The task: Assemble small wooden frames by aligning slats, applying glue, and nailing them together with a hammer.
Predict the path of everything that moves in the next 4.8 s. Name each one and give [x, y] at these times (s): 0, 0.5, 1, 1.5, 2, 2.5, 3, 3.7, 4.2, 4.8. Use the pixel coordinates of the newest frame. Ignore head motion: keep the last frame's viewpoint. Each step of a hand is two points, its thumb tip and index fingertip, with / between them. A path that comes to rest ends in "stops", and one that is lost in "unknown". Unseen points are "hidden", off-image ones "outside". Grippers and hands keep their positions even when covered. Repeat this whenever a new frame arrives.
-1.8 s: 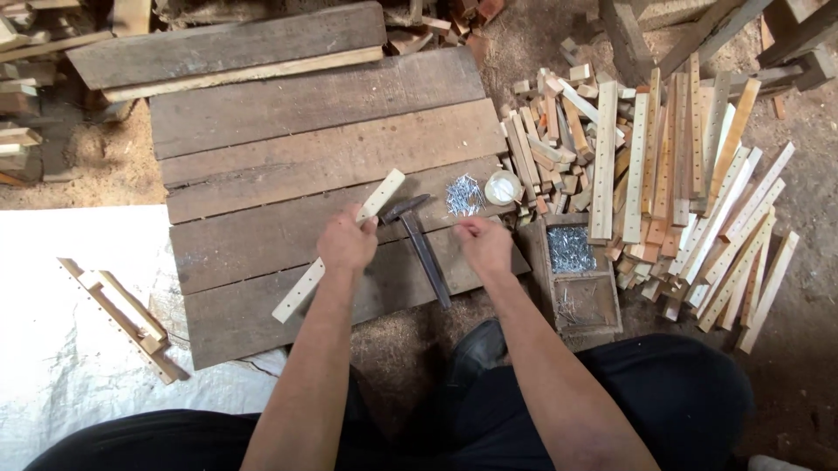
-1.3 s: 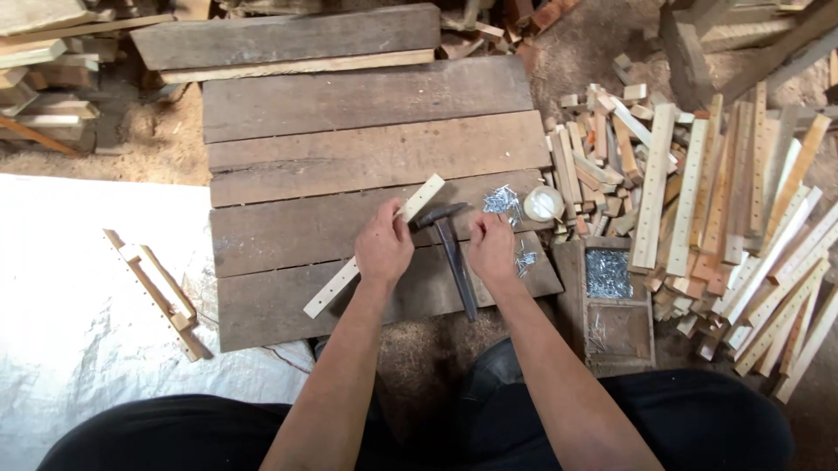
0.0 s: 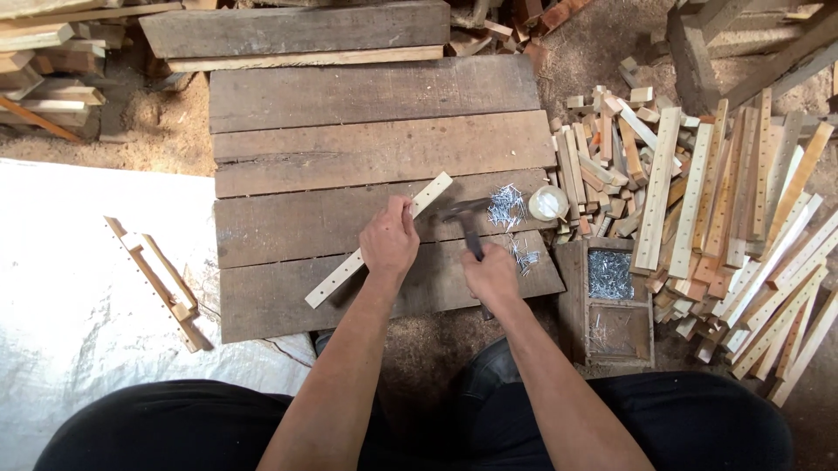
dark metal hammer: [473, 243] [437, 226] [438, 223] [440, 221] [436, 223] [445, 220] [429, 220] [462, 243] [468, 247] [468, 247]
pale wooden frame with drilled slat: [380, 239] [381, 242] [380, 241] [379, 242] [379, 241] [376, 243] [380, 241] [372, 228] [367, 229] [410, 251]
left hand: [407, 213]/[407, 213] [415, 219]/[412, 214] [411, 216]/[411, 210] [414, 214]/[410, 210] [411, 216]/[409, 212] [410, 225]/[404, 207] [409, 228]/[401, 211] [352, 201]/[351, 215] [351, 201]/[336, 219] [461, 249]/[453, 235]
right hand: [462, 258]/[465, 272] [442, 251]/[446, 219] [442, 250]/[445, 219] [442, 247]/[447, 217] [441, 250]/[446, 219] [447, 248]/[455, 218] [435, 245]/[438, 212] [457, 240]/[460, 236] [419, 258]/[424, 236] [526, 234]/[527, 232]

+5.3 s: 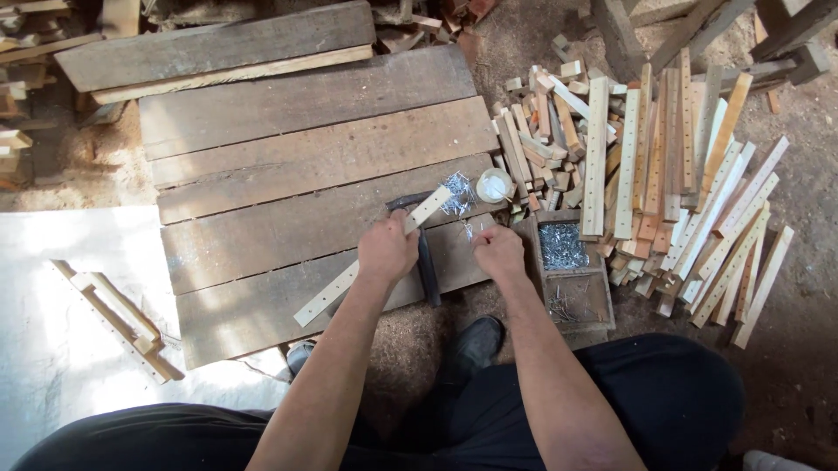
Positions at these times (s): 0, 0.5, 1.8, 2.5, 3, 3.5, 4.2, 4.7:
dark metal hammer: [423, 245] [423, 245] [423, 245] [423, 245] [423, 245] [415, 236] [366, 218] [366, 222]
pale wooden frame with drilled slat: [373, 256] [306, 243] stops
left hand: [414, 236]/[403, 226] [346, 217]/[336, 205] [349, 225]/[343, 207] [353, 219]/[352, 221] [342, 218]/[344, 213] [342, 213]/[345, 210] [337, 218]/[340, 212] [338, 222]/[341, 217]
right hand: [473, 242]/[470, 240] [468, 238]/[466, 236] [486, 227]/[487, 225] [363, 220]/[357, 205] [376, 212]/[378, 210] [408, 249]/[429, 249] [388, 247]/[387, 216] [384, 249]/[380, 217]

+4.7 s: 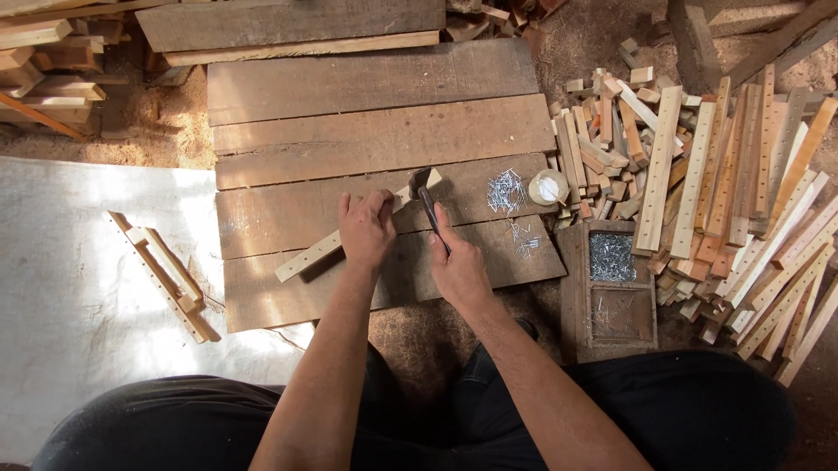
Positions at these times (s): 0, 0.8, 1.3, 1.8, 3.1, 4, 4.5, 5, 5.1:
dark metal hammer: [429, 209] [436, 208] [432, 206] [427, 207] [426, 206] [419, 210] [426, 208] [437, 213] [457, 215]
left hand: [387, 207]/[391, 202] [399, 197]/[398, 195] [398, 204]/[401, 195] [399, 200]/[402, 195] [405, 201]/[401, 197] [404, 213]/[395, 201] [399, 215]/[392, 213] [394, 197]/[390, 203] [382, 188]/[384, 198]
right hand: [436, 240]/[436, 206] [440, 237]/[445, 208] [438, 238]/[440, 207] [434, 237]/[436, 204] [433, 237]/[436, 204] [430, 238]/[431, 208] [431, 233]/[436, 196] [439, 236]/[446, 210] [456, 233]/[466, 211]

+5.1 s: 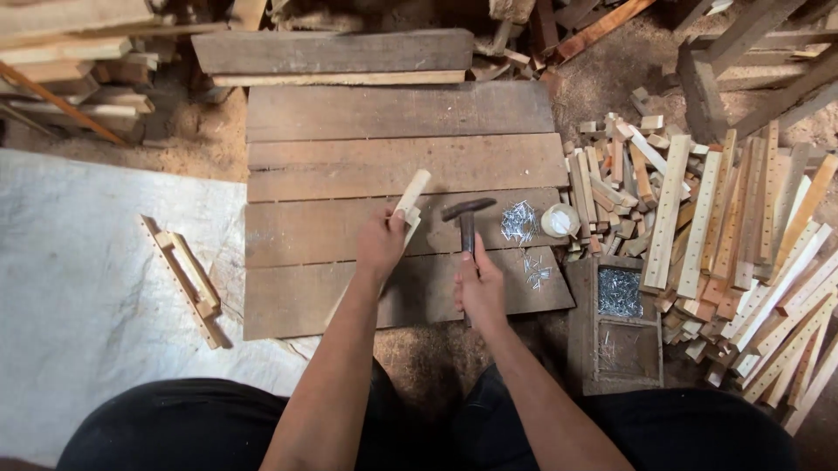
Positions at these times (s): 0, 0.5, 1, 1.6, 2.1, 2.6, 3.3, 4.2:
dark metal hammer: [467, 238] [466, 255] stops
pale wooden frame with drilled slat: [382, 245] [419, 243] [399, 228] [242, 251] [190, 266] [201, 263] stops
left hand: [397, 209]/[398, 219] [424, 201]/[442, 200] [381, 188]/[385, 189] [257, 253]/[240, 257] [207, 274]/[183, 282] [225, 239]/[228, 237] [543, 258]/[539, 247] [551, 247]/[547, 240]
right hand: [467, 255]/[476, 234] [439, 271]/[432, 277] [419, 296]/[424, 300] [280, 304]/[285, 305] [213, 317]/[195, 294] [266, 288]/[259, 274] [558, 259]/[556, 252] [606, 202]/[610, 205]

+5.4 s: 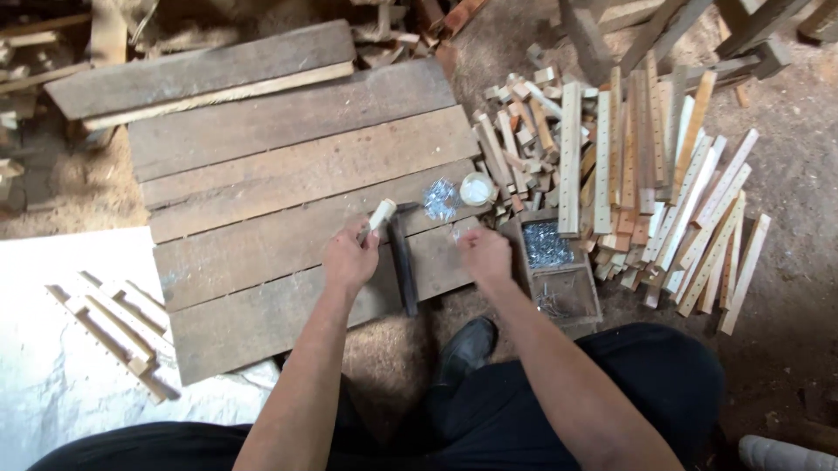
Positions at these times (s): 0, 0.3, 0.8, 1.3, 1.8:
short pale wooden slat: [367, 229] [344, 265] [398, 265] [311, 266] [307, 266]
left hand: [371, 233]/[365, 225] [362, 257]/[363, 248] [419, 259]/[418, 244] [333, 250]/[329, 239] [338, 241]/[336, 240]
right hand: [463, 246]/[460, 247] [458, 253]/[459, 254] [463, 245]/[462, 243] [371, 240]/[365, 229] [347, 238]/[349, 218]

